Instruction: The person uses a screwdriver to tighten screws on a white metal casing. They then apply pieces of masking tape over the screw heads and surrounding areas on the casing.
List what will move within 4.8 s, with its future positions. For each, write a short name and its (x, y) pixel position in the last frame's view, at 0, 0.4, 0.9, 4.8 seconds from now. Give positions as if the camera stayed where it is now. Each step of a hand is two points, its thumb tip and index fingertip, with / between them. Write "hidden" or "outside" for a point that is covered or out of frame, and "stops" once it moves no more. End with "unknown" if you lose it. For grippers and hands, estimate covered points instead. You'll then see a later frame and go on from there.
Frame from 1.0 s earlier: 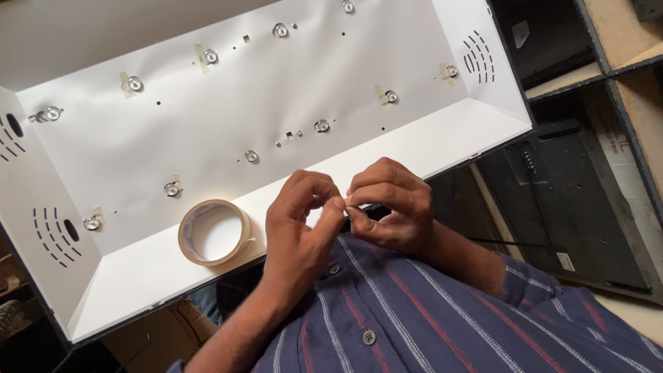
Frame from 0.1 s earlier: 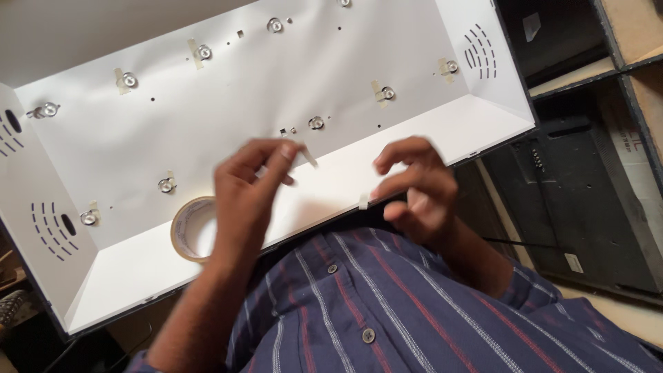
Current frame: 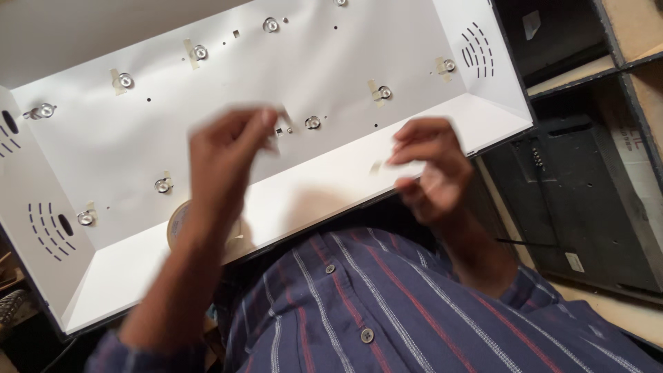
narrow strip of masking tape: (285, 117) (264, 35) (256, 30) hidden
short piece of masking tape: (376, 167) (379, 76) hidden hidden
left hand: (272, 117)/(277, 114) (251, 19)/(255, 21) (250, 14)/(251, 20) (276, 54)/(272, 43)
right hand: (399, 187)/(394, 162) (380, 137)/(397, 80) unknown

